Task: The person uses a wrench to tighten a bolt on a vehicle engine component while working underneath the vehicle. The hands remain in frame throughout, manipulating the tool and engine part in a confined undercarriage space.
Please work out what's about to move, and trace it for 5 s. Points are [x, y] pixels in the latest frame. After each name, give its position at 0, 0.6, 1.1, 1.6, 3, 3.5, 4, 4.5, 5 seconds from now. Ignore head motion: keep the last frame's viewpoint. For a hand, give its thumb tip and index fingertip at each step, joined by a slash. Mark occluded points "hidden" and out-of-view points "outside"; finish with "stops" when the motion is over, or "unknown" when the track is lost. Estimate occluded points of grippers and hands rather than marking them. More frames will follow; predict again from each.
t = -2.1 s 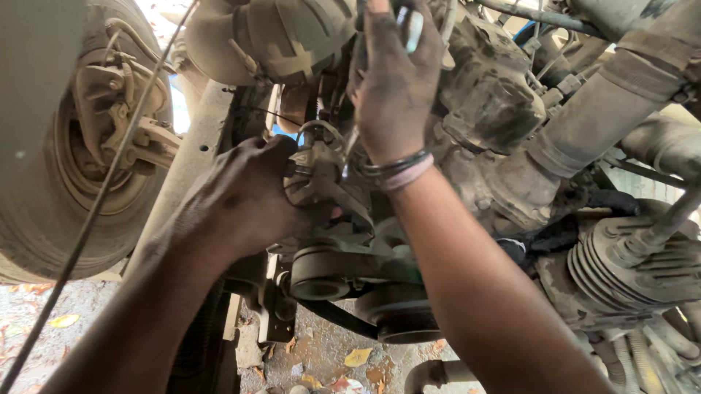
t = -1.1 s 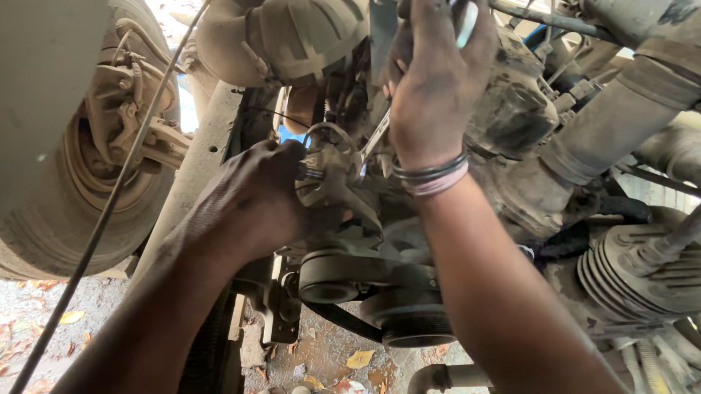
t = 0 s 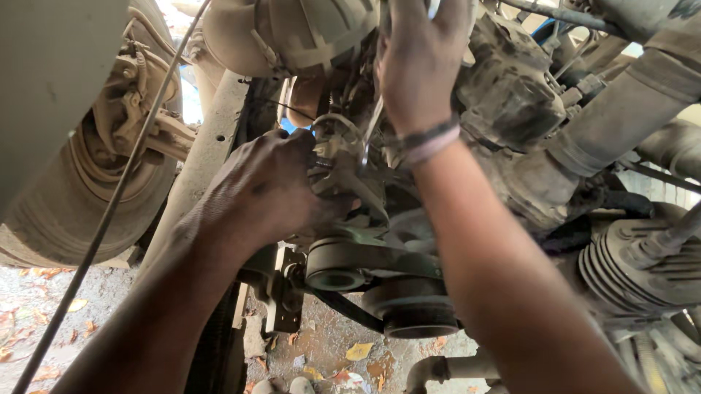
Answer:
silver steel wrench: [384, 93] [353, 117] [363, 95] [408, 92] [382, 87] [361, 86] [409, 93] [352, 112] [398, 95]
left hand: [362, 209]/[331, 140] [361, 213]/[308, 169] [357, 211]/[312, 171] [357, 210]/[317, 162] [353, 212]/[298, 174] [354, 206]/[321, 165] [358, 213]/[318, 170] [352, 210]/[306, 180] [365, 212]/[322, 166]
right hand: [409, 10]/[407, 11] [344, 53]/[338, 61] [363, 18]/[361, 29] [433, 11]/outside [392, 16]/[390, 24] [346, 21]/[341, 31] [437, 18]/[433, 20] [338, 69]/[332, 80] [420, 21]/[413, 41]

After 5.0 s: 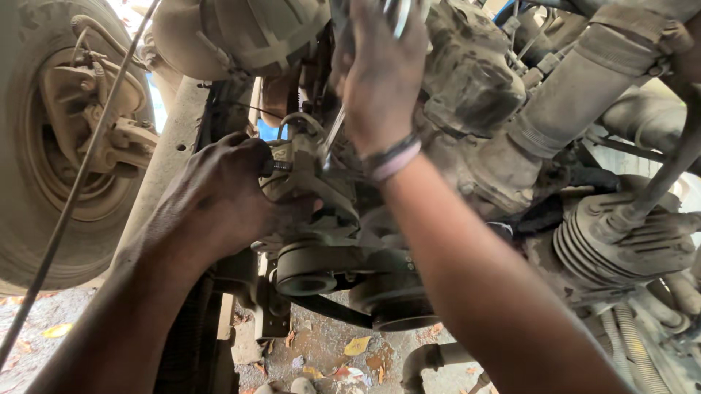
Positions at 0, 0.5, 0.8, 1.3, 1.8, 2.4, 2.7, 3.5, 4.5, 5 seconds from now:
silver steel wrench: [353, 90] [310, 116] [329, 74] [328, 98] [333, 84] [312, 109] [315, 105] [325, 92] [322, 92] [379, 100]
left hand: [327, 212]/[281, 168] [331, 206]/[289, 161] [319, 212]/[277, 171] [324, 208]/[277, 164] [319, 212]/[267, 180] [321, 211]/[275, 177] [322, 209]/[280, 175] [320, 212]/[272, 177] [324, 207]/[288, 172] [323, 208]/[279, 175]
right hand: [366, 11]/[362, 32] [287, 56]/[282, 65] outside/[321, 3] [316, 27]/[318, 43] outside/[332, 16] [297, 48]/[292, 49] unknown

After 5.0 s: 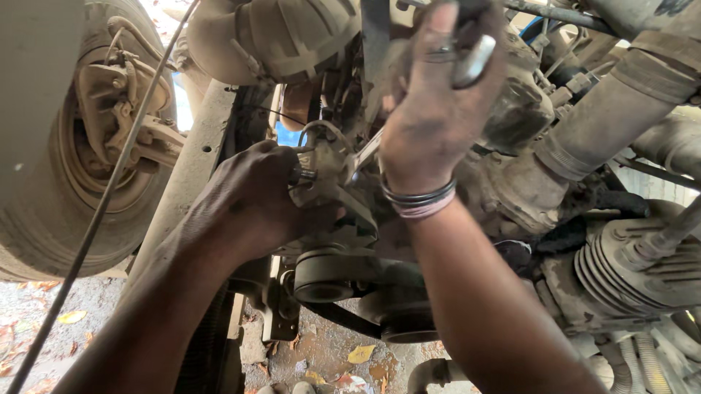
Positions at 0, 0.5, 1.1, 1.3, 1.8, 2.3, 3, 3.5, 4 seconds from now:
silver steel wrench: [407, 114] [336, 123] [406, 127] [417, 122] [345, 120] [370, 110] [328, 113] [394, 131] [341, 110]
left hand: [345, 216]/[302, 181] [348, 216]/[308, 183] [349, 217]/[319, 174] [347, 216]/[311, 183] [345, 216]/[297, 184] [342, 224]/[294, 194] [338, 218]/[291, 182] [340, 217]/[309, 182] [339, 223]/[289, 180]
right hand: [439, 7]/outside [328, 67]/[329, 64] [430, 54]/[427, 39] [451, 46]/[447, 37] [329, 65]/[325, 81] [400, 30]/[386, 51] [321, 78]/[324, 73] [402, 56]/[385, 90] [319, 78]/[320, 88]

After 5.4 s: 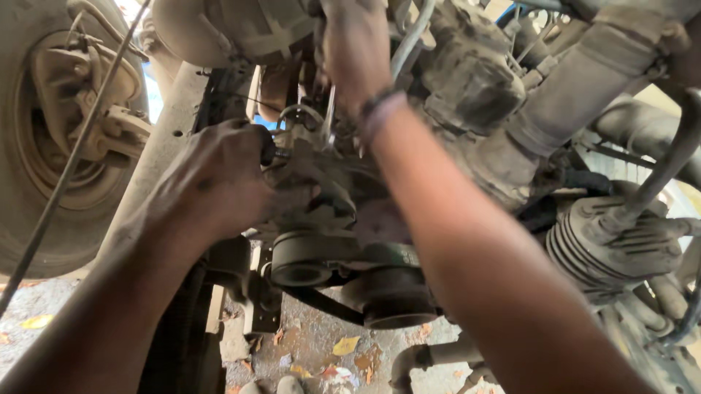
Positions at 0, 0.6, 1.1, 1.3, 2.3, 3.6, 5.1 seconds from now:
silver steel wrench: [334, 81] [338, 85] [342, 70] [365, 91] [377, 91] [368, 76] [363, 83]
left hand: [314, 199]/[272, 172] [316, 199]/[268, 154] [316, 199]/[268, 159] [310, 201]/[275, 172] [317, 198]/[294, 162] [311, 195]/[282, 162] [319, 200]/[280, 157]
right hand: [325, 10]/[325, 32] [325, 23]/[320, 52] outside/[336, 23] [375, 14]/[355, 44] [382, 23]/[353, 53] outside/[360, 33] [366, 20]/[345, 48]

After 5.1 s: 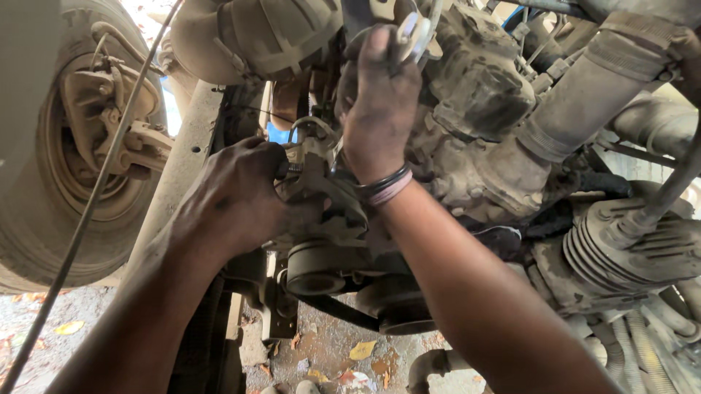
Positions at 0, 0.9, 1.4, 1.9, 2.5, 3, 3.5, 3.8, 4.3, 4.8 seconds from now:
silver steel wrench: [370, 98] [367, 98] [339, 89] [346, 95] [358, 100] [324, 111] [350, 98] [328, 111] [359, 104] [348, 93]
left hand: [329, 212]/[292, 171] [324, 213]/[282, 184] [322, 210]/[286, 181] [328, 214]/[278, 179] [325, 215]/[285, 187] [327, 209]/[294, 182] [328, 217]/[287, 192] [327, 212]/[281, 171] [327, 218]/[289, 187] [331, 215]/[291, 188]
right hand: [371, 38]/[351, 66] [366, 32]/[347, 58] [328, 29]/[325, 49] [329, 34]/[325, 55] [365, 29]/[353, 56] [307, 61]/[307, 71] [348, 31]/[341, 54] [311, 46]/[310, 75] [355, 44]/[346, 70] [354, 24]/[352, 52]

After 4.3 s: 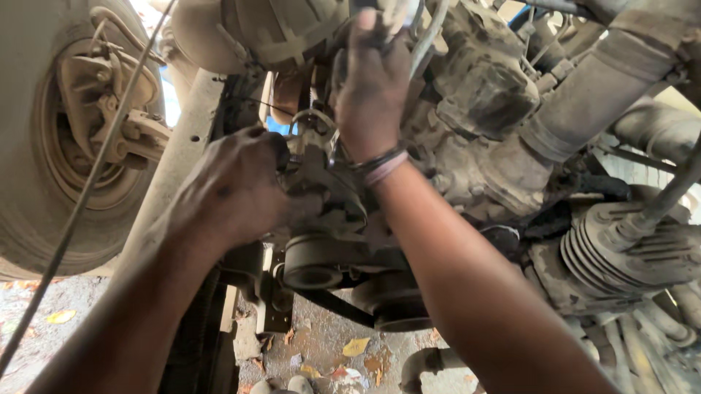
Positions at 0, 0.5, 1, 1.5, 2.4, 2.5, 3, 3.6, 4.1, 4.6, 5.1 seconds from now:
silver steel wrench: [361, 90] [351, 78] [324, 101] [372, 87] [351, 85] [333, 95] [356, 80] [343, 73] [322, 105] [372, 87] [344, 78]
left hand: [326, 204]/[289, 171] [330, 201]/[291, 172] [329, 201]/[284, 168] [321, 202]/[284, 181] [328, 200]/[289, 169] [332, 198]/[295, 168] [334, 199]/[307, 167] [331, 197]/[279, 158] [327, 198]/[293, 163] [320, 199]/[286, 173] [332, 200]/[292, 172]
right hand: [359, 28]/[350, 54] [359, 6]/[356, 36] [311, 36]/[310, 56] [376, 28]/[363, 57] [352, 12]/[341, 46] [316, 33]/[315, 56] [357, 2]/[342, 47] outside/[339, 25] [304, 51]/[305, 65] [372, 22]/[360, 62] outside/[335, 28]

